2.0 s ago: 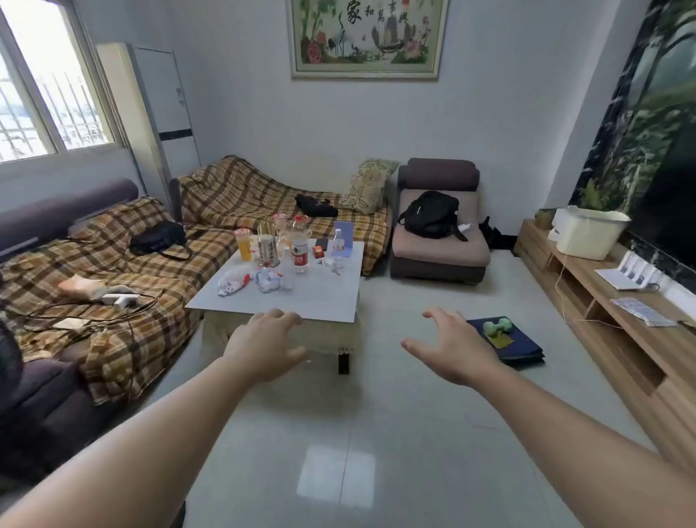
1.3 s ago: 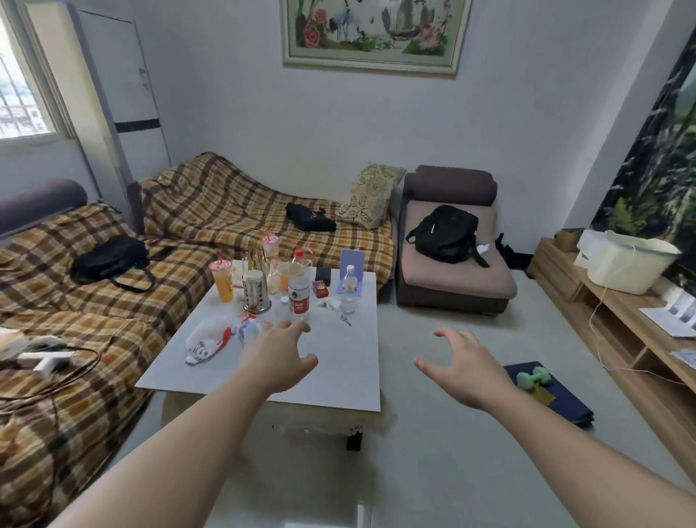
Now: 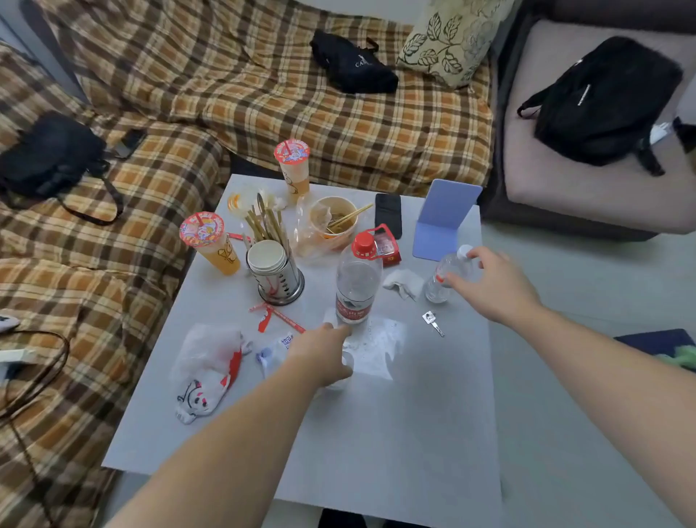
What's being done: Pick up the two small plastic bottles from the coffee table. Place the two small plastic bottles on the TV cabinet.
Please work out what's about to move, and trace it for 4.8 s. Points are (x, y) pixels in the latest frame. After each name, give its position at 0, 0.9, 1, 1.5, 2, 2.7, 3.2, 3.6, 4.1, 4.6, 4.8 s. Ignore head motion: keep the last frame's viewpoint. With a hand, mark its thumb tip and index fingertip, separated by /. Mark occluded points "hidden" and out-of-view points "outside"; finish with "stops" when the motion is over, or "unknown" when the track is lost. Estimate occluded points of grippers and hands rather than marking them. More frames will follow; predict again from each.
small clear unlabeled plastic bottle: (339, 368) (394, 316) (394, 316) (407, 311) (476, 323) outside outside outside outside outside outside
small white-capped plastic bottle with red and white label: (447, 278) (445, 280) (445, 284) (494, 312) (657, 432) outside hidden hidden hidden hidden hidden
left hand: (348, 363)/(347, 332) (423, 288)/(418, 278) (426, 290)/(420, 280) (447, 289)/(449, 275) (557, 338)/(562, 317) outside unknown
right hand: (445, 272)/(465, 255) (461, 272)/(457, 259) (470, 274)/(460, 266) (527, 289)/(518, 284) outside unknown

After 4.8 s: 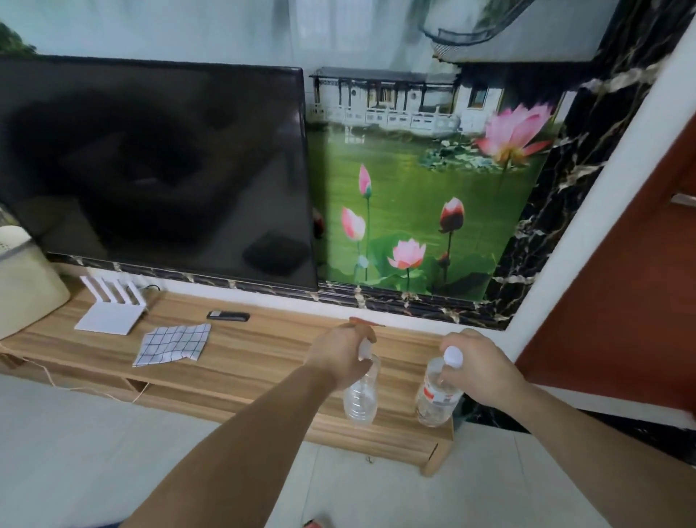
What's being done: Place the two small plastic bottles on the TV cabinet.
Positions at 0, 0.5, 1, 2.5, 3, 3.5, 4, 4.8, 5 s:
small clear unlabeled plastic bottle: (361, 386) (347, 311) (372, 310) (395, 323) (399, 322) (399, 316) (395, 322) stops
small white-capped plastic bottle with red and white label: (439, 391) (409, 325) (409, 321) (418, 331) (419, 331) stops
left hand: (371, 358)/(375, 336) (354, 292)/(359, 282) (369, 296)/(374, 289) (390, 309)/(396, 303) (398, 312)/(401, 306) (397, 306)/(400, 294) (384, 275)/(386, 264) (365, 233)/(357, 222) (355, 239)/(340, 229)
right hand: (443, 375)/(447, 364) (411, 309)/(411, 299) (411, 303)/(413, 299) (422, 314)/(423, 311) (422, 314)/(425, 311) (424, 309)/(430, 299) (428, 278)/(435, 271) (405, 224)/(409, 210) (391, 232)/(389, 214)

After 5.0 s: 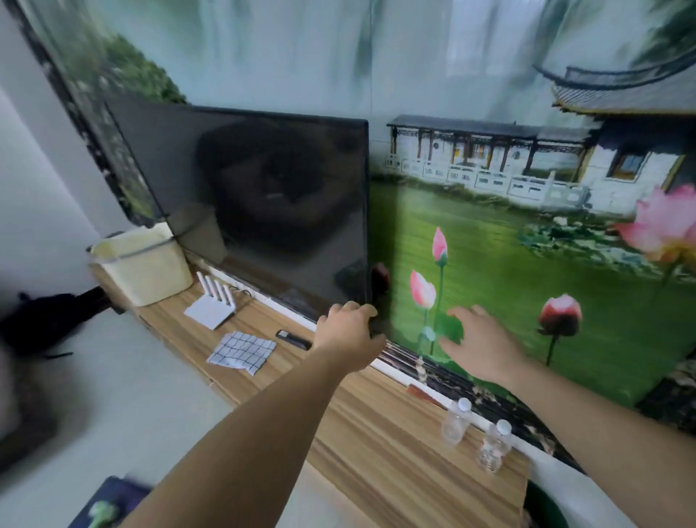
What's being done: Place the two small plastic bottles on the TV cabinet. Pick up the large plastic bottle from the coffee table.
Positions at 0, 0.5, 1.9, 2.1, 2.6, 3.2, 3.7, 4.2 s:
left hand: (383, 333)/(374, 312) (132, 492)/(123, 453) unknown
right hand: (436, 334)/(444, 306) (210, 433)/(214, 399) unknown

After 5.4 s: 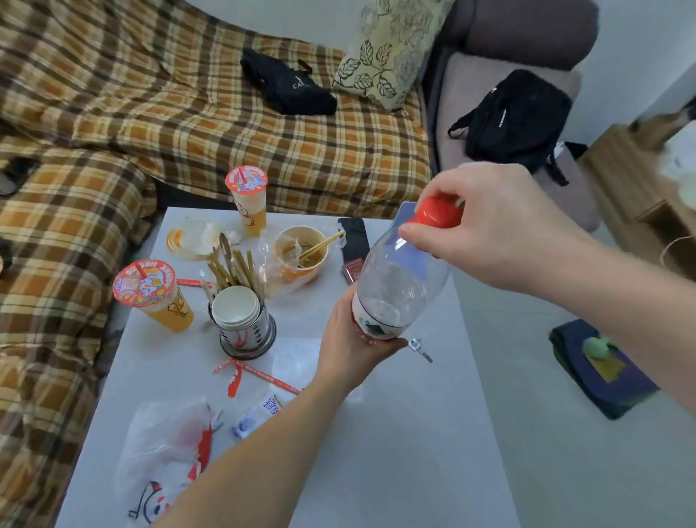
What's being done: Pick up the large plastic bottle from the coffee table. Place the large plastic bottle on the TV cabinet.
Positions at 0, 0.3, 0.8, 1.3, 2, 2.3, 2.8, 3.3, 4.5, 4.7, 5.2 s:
large red-capped plastic bottle: (398, 280) (476, 267) outside hidden outside outside outside outside outside outside outside
left hand: (411, 344)/(375, 287) (457, 327)/(413, 286) outside unknown
right hand: (400, 223)/(420, 221) (641, 160)/(663, 162) unknown

